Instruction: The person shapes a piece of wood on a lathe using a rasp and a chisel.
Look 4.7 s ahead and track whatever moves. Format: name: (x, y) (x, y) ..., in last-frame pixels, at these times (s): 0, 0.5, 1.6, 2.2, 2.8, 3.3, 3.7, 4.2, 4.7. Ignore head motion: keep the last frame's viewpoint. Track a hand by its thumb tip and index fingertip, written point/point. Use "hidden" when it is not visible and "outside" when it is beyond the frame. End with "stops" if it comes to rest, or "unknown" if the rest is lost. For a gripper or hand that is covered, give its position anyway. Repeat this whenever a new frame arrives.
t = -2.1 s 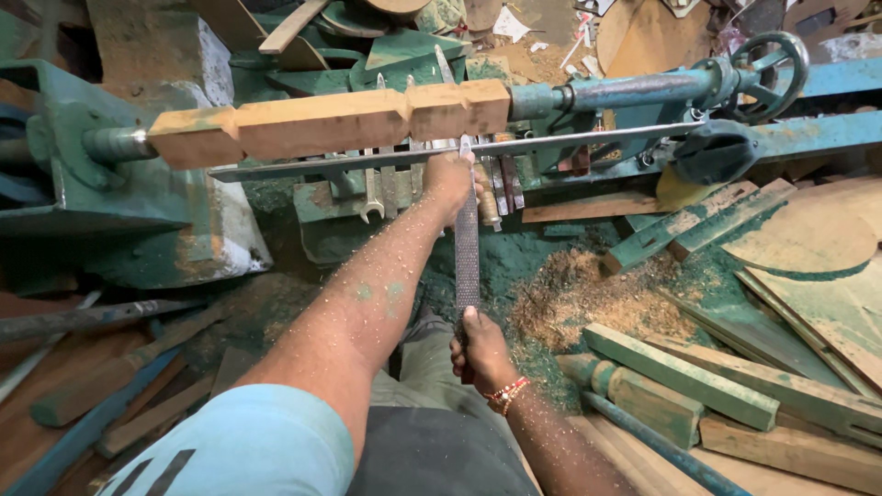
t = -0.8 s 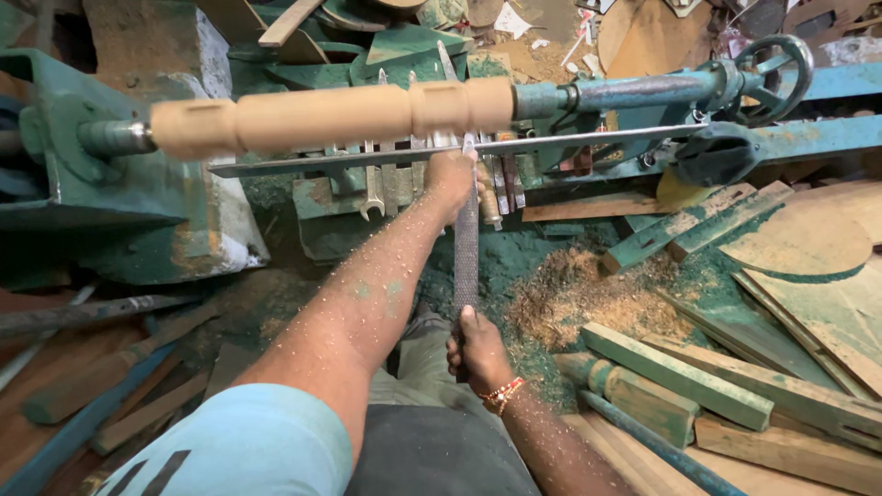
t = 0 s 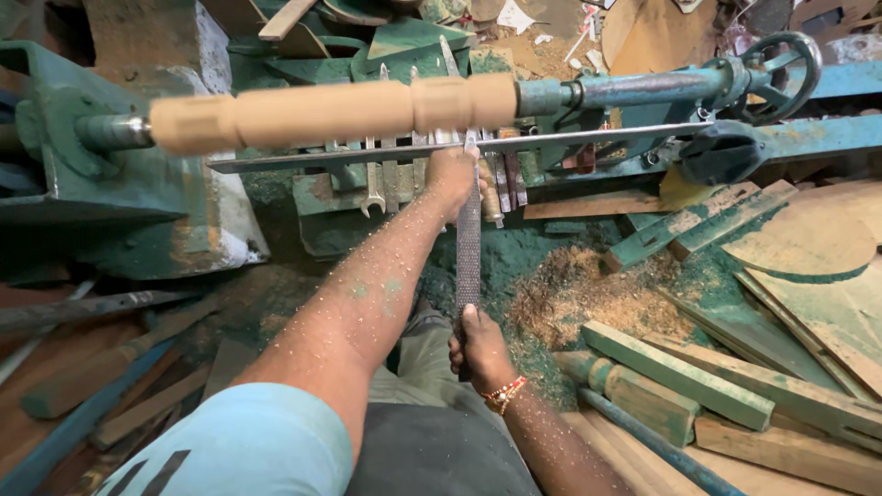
long metal rasp: (467, 252) (470, 253) (466, 252) (473, 250) (480, 251) (478, 250) (478, 247) (482, 248) (511, 289)
left hand: (477, 151)/(482, 160) (480, 157)/(485, 169) (479, 153)/(484, 166) (476, 146)/(482, 165) (475, 147)/(481, 157) (477, 145)/(483, 160) (476, 145)/(482, 158) (476, 145)/(483, 158) (462, 199)/(484, 215)
right hand: (469, 304)/(461, 325) (470, 307)/(462, 329) (465, 307)/(455, 328) (480, 298)/(473, 324) (492, 304)/(487, 325) (484, 300)/(477, 324) (486, 299)/(481, 322) (492, 299)/(491, 320) (549, 362)/(560, 352)

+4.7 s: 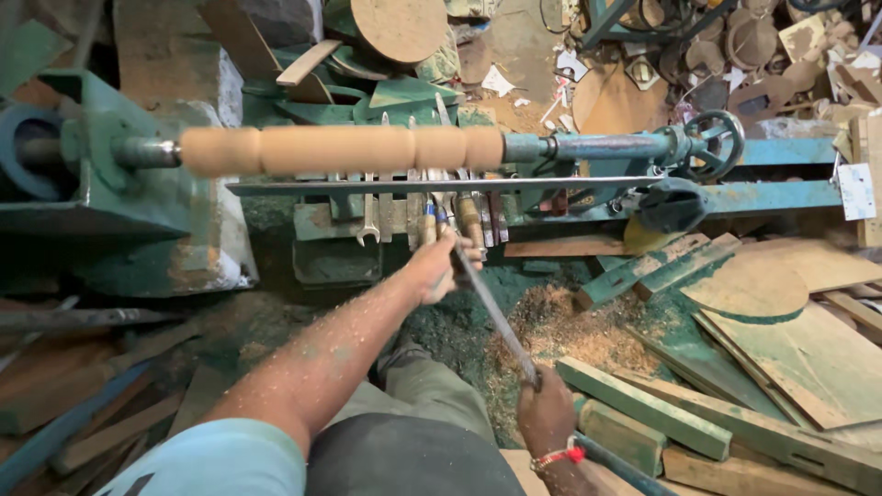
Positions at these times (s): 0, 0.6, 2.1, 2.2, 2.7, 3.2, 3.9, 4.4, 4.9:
long metal rasp: (493, 309) (418, 357) (374, 333) (390, 321) (388, 217) (396, 180) (391, 196) stops
left hand: (449, 229)/(469, 244) (323, 279)/(337, 279) (294, 362)/(285, 345) (274, 372)/(263, 355) (203, 457)/(197, 452) (193, 458)/(181, 453) (220, 446)/(211, 444) (200, 467)/(190, 457) (211, 438)/(196, 428)
right hand: (527, 381)/(536, 372) (487, 398)/(497, 376) (454, 375)/(467, 362) (457, 369)/(466, 362) (413, 263)/(421, 262) (409, 231)/(423, 215) (427, 302)/(436, 283) (401, 305)/(406, 284) (452, 282)/(461, 268)

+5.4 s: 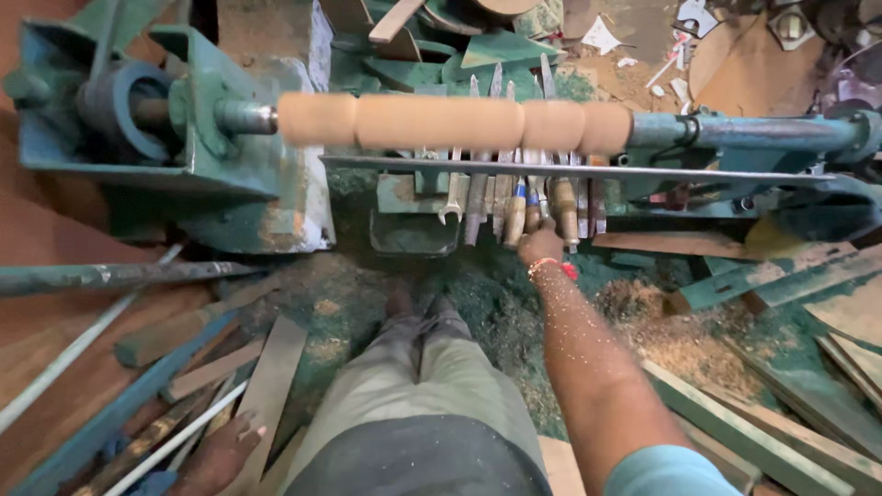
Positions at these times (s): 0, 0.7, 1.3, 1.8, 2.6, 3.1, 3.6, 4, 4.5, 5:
wide chisel with blue collar: (532, 197) (568, 275) (457, 304) (493, 254) (476, 247) (441, 244) (420, 244) (403, 241) (390, 239) (377, 241)
left hand: (265, 426)/(254, 421) (269, 408)/(257, 391) (439, 239)/(458, 243) (494, 194)/(507, 203) (483, 171)/(494, 192) (444, 166)/(455, 184) (423, 163)/(437, 183) (404, 159)/(423, 174) (394, 154)/(417, 176) (383, 154)/(408, 174)
right hand: (528, 232)/(546, 220) (544, 310)/(544, 304) (469, 357)/(476, 329) (475, 297)/(485, 289) (460, 286)/(470, 279) (428, 286)/(435, 276) (412, 282)/(419, 275) (395, 279)/(402, 275) (382, 277)/(389, 270) (373, 279)/(379, 268)

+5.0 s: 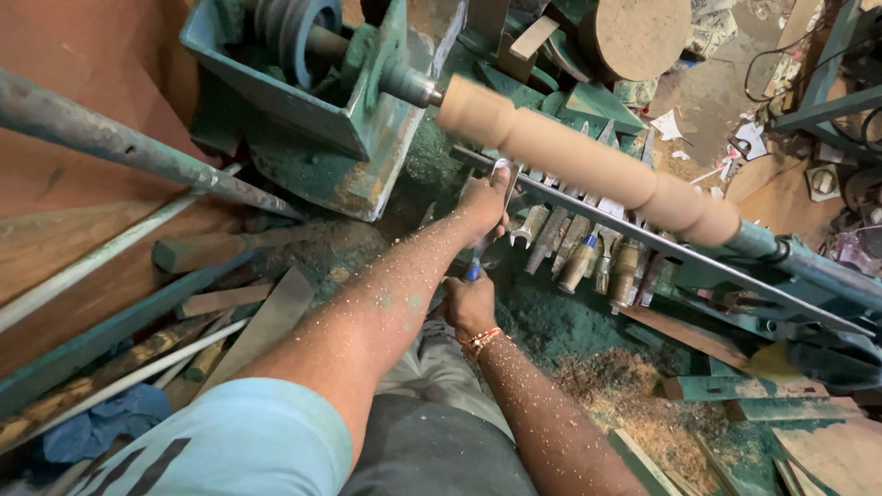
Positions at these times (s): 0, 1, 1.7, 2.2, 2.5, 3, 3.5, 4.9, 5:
wide chisel with blue collar: (480, 248) (484, 250) (478, 247) (477, 245) (489, 250) (509, 259) (534, 271) (561, 291) (558, 288)
left hand: (506, 169)/(514, 196) (513, 169)/(514, 204) (506, 165)/(506, 197) (501, 165)/(500, 195) (516, 169)/(513, 207) (542, 178)/(535, 214) (564, 193)/(561, 228) (599, 218)/(592, 252) (596, 215)/(590, 244)
right hand: (446, 279)/(454, 271) (448, 275)/(454, 274) (443, 271)/(448, 272) (445, 274)/(448, 272) (458, 274)/(457, 272) (477, 279)/(478, 282) (503, 294)/(506, 299) (525, 308)/(529, 317) (521, 307)/(524, 315)

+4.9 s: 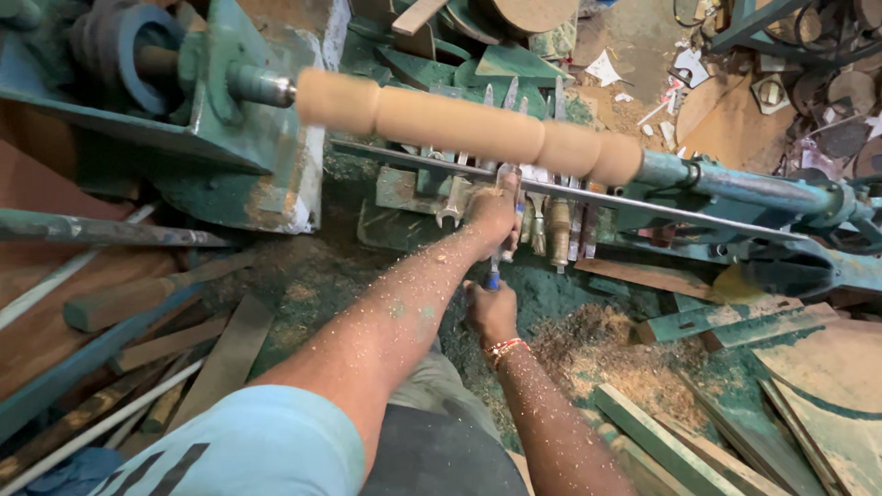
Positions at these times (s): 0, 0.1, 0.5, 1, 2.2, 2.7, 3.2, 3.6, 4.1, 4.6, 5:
wide chisel with blue collar: (496, 256) (491, 254) (459, 249) (481, 252) (511, 258) (500, 254) (478, 248) (459, 245) (447, 241) (426, 237) (418, 235)
left hand: (513, 174)/(516, 210) (506, 172)/(511, 202) (467, 161)/(472, 199) (491, 164)/(496, 202) (532, 175)/(526, 210) (519, 171)/(521, 208) (491, 162)/(490, 202) (466, 157)/(476, 198) (452, 151)/(462, 195) (431, 147)/(441, 188) (423, 146)/(436, 182)
right hand: (468, 281)/(474, 289) (462, 281)/(468, 288) (433, 277)/(439, 281) (454, 280)/(459, 285) (481, 283)/(487, 291) (470, 280)/(476, 286) (449, 278)/(454, 285) (433, 274)/(439, 279) (420, 271)/(424, 275) (401, 267)/(405, 272) (390, 262)/(393, 260)

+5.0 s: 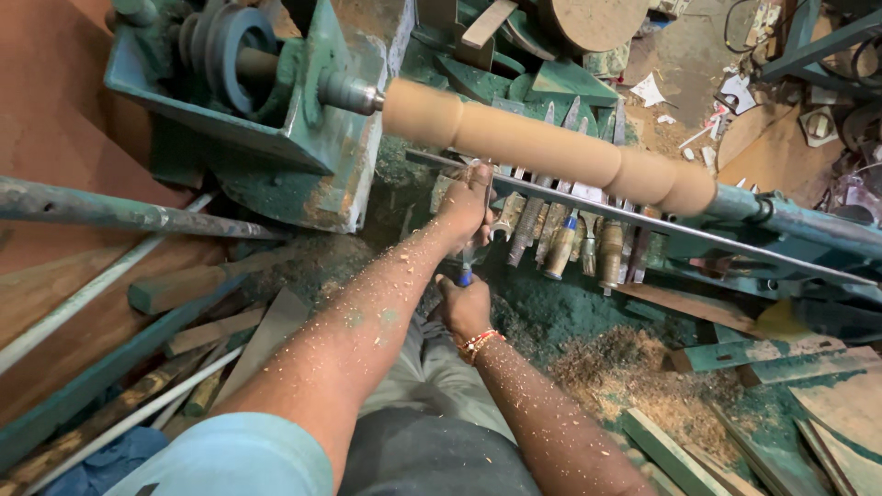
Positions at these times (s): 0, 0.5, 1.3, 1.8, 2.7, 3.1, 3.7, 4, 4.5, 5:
wide chisel with blue collar: (469, 251) (461, 248) (465, 247) (465, 251) (487, 269) (464, 250) (443, 242) stops
left hand: (484, 165)/(492, 200) (475, 159)/(483, 195) (472, 159)/(484, 192) (475, 163)/(484, 194) (495, 199)/(512, 221) (485, 174)/(492, 205) (464, 160)/(473, 197) (460, 156)/(467, 197) (474, 160)/(475, 202) (464, 158)/(467, 200)
right hand: (438, 274)/(440, 273) (432, 272)/(433, 275) (434, 279)/(439, 283) (435, 281)/(444, 292) (453, 308)/(465, 302) (427, 282)/(439, 277) (411, 270)/(416, 262) (406, 269)/(409, 265) (417, 266)/(422, 265) (410, 268)/(416, 268)

